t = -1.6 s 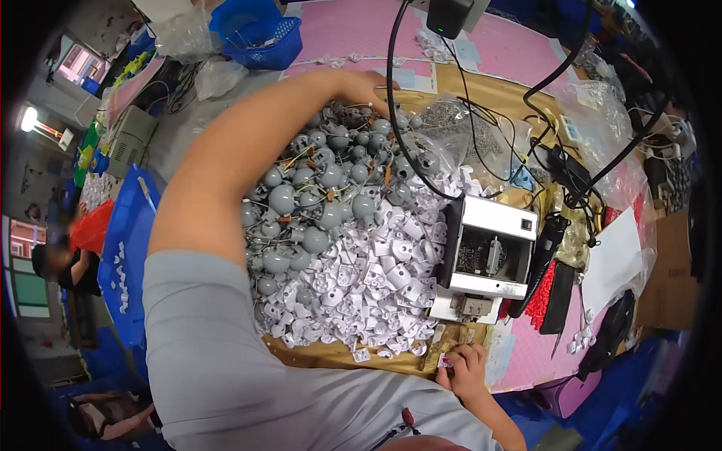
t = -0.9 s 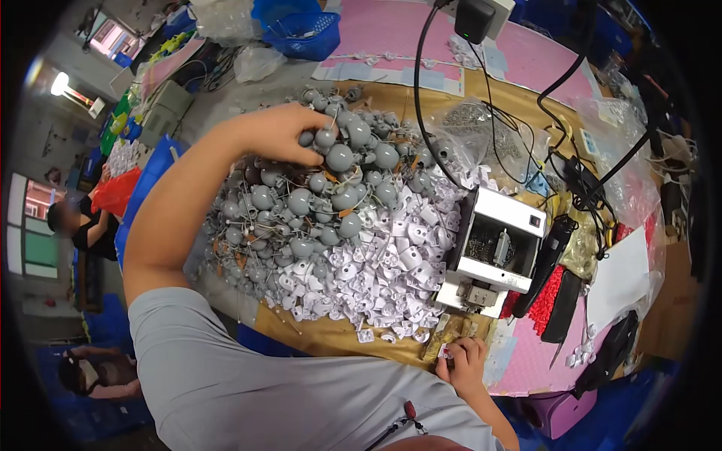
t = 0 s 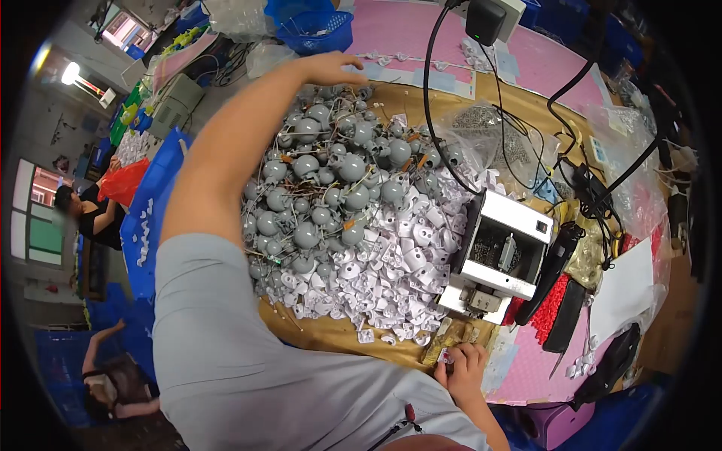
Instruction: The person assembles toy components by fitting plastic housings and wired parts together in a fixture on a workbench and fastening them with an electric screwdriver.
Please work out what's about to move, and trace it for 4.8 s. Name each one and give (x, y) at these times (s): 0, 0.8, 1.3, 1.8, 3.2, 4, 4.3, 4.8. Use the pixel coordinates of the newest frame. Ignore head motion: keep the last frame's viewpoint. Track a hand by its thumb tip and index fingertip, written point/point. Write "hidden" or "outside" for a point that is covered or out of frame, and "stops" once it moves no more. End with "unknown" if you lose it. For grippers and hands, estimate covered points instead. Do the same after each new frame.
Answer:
heap of gray wired parts: (322, 175) (298, 216) (246, 260) (296, 292) stops
gray wired toy part: hidden hidden hidden hidden (405, 417) (429, 382) (432, 379) (435, 377)
left hand: (361, 82)/(359, 64) (316, 160)/(304, 149) (335, 231)/(315, 186) (353, 255)/(342, 225) (397, 421)/(423, 408) (426, 388)/(431, 371) (436, 365)/(443, 357) (438, 364)/(443, 360)
right hand: (442, 362)/(452, 350) (442, 362)/(449, 351) (443, 364)/(446, 363) (446, 364)/(455, 361) (431, 416)/(434, 402) (447, 366)/(445, 360) (468, 370)/(456, 360) (485, 363)/(484, 351)

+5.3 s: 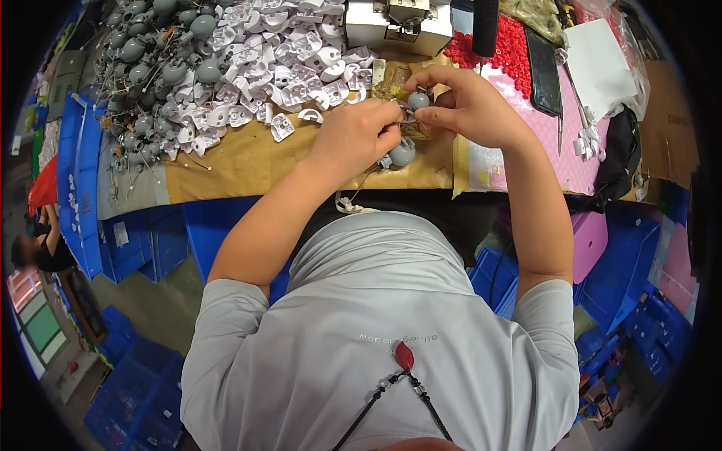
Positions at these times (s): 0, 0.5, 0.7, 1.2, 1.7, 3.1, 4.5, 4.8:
black electric screwdriver: (485, 25) (485, 25) (485, 25) (485, 25) (518, 2) (541, 54) (496, 56) (539, 55)
left hand: (393, 128)/(393, 121) (394, 127)/(391, 121) (394, 126)/(390, 121) (397, 115)/(398, 93) (399, 117)/(397, 92) unknown
right hand: (421, 116)/(410, 93) (411, 108)/(399, 87) (409, 106)/(398, 81) (425, 69)/(442, 50) outside (566, 96)/(495, 13) (521, 83)/(446, 1) (465, 43)/(521, 14)

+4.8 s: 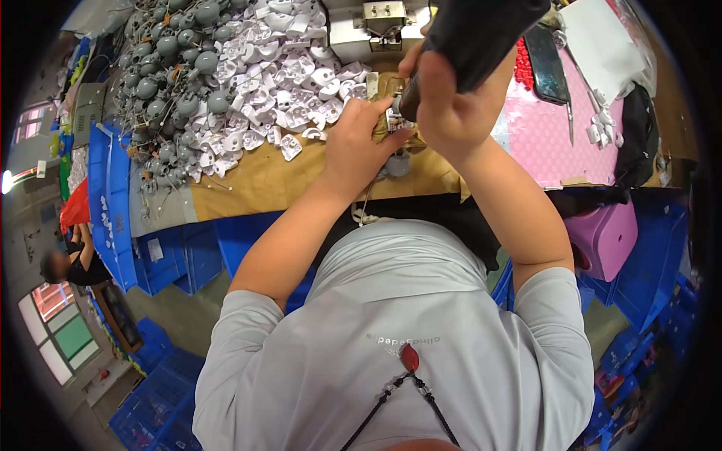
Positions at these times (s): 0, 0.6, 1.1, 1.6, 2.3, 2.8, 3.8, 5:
black electric screwdriver: (472, 39) outside (457, 22) stops
gray wired toy part: (397, 163) (395, 166) (394, 165) (386, 149) hidden hidden hidden hidden
white plastic housing: hidden hidden hidden hidden (306, 163) (407, 124) (401, 118) (400, 117)
left hand: (407, 133)/(391, 97) (409, 140)/(399, 109) (409, 140)/(404, 111) (380, 170)/(372, 138) (314, 166)/(296, 158) (398, 136)/(403, 106) (229, 101)/(216, 92) (376, 213)/(365, 197)
right hand: (411, 47)/outside (457, 41)/(476, 22) (450, 79)/(445, 82) (478, 68)/(478, 56) (469, 74)/(473, 68) (476, 74)/(482, 70) (404, 126)/(402, 116) (408, 168)/(413, 155)

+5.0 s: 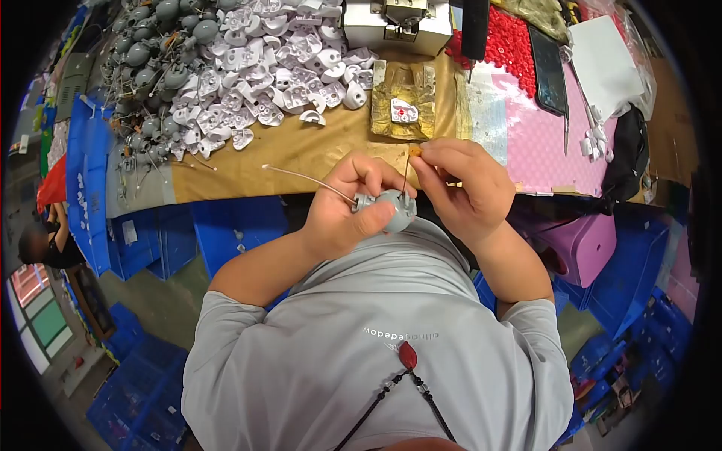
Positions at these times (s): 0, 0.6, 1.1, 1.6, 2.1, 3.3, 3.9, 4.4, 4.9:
black electric screwdriver: (475, 28) (475, 28) (475, 28) (475, 28) (475, 28) (475, 28) (475, 28) (475, 28) (495, 0)
gray wired toy part: (394, 211) (397, 149) (391, 154) (400, 154) stops
left hand: (383, 205)/(370, 187) (384, 158)/(386, 136) (385, 141)/(387, 121) (394, 127)/(399, 115) (396, 133)/(398, 122) (393, 128)/(391, 122) (392, 126)/(389, 119) (399, 114)/(405, 89) (399, 116)/(406, 89)
right hand: (418, 160)/(428, 148) (409, 127)/(403, 115) (406, 119)/(404, 110) (447, 134)/(420, 110) (465, 119)/(463, 104) (415, 103)/(407, 84) (415, 98)/(410, 95) (430, 66)/(430, 35) outside

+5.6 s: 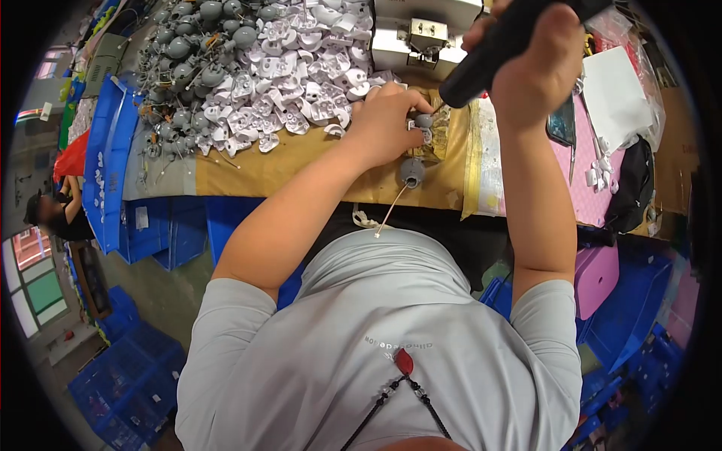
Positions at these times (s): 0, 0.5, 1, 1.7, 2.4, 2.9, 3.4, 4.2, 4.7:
black electric screwdriver: (504, 43) (503, 75) (492, 75) (476, 83) (505, 73) (508, 45) (487, 30) stops
gray wired toy part: (412, 170) (411, 172) (410, 171) (405, 171) (411, 171) (412, 173) (413, 173) (411, 174) (304, 205)
left hand: (420, 141)/(424, 113) (417, 142)/(425, 113) (419, 139)/(426, 111) (417, 140)/(423, 111) (422, 148)/(421, 116) (422, 150)/(423, 125) (421, 151)/(432, 121) (426, 153)/(430, 123) (298, 216)/(309, 199)
right hand: (582, 20)/outside (584, 126)/(552, 51) (506, 105)/(476, 42) (486, 117)/(445, 46) (447, 92)/(518, 68) (501, 43)/(530, 27) (444, 133)/(445, 125) (506, 95)/(512, 89) (502, 97)/(507, 90)

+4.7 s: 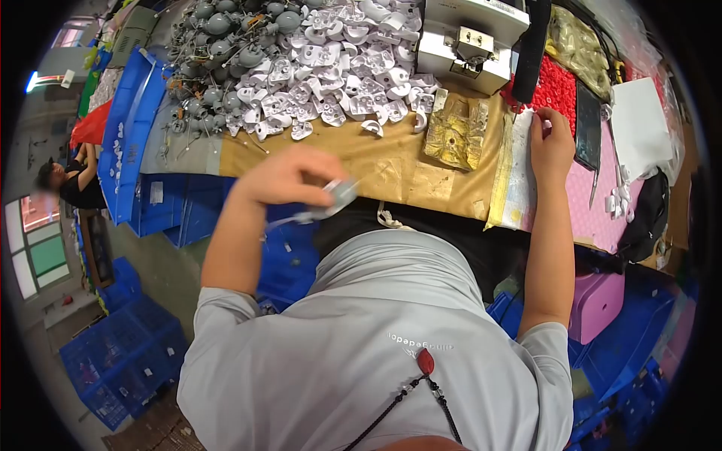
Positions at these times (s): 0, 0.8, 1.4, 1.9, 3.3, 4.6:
gray wired toy part: hidden hidden hidden hidden (446, 228) (428, 190)
left hand: (329, 208)/(340, 192) (451, 159)/(458, 140) (444, 161)/(461, 127) outside (441, 240)/(455, 216) (439, 196)/(435, 173)
right hand: (536, 115)/(541, 108) (544, 120)/(538, 111) (458, 156)/(454, 144) (459, 146)/(459, 139) (459, 205)/(451, 184) (457, 149)/(457, 142)

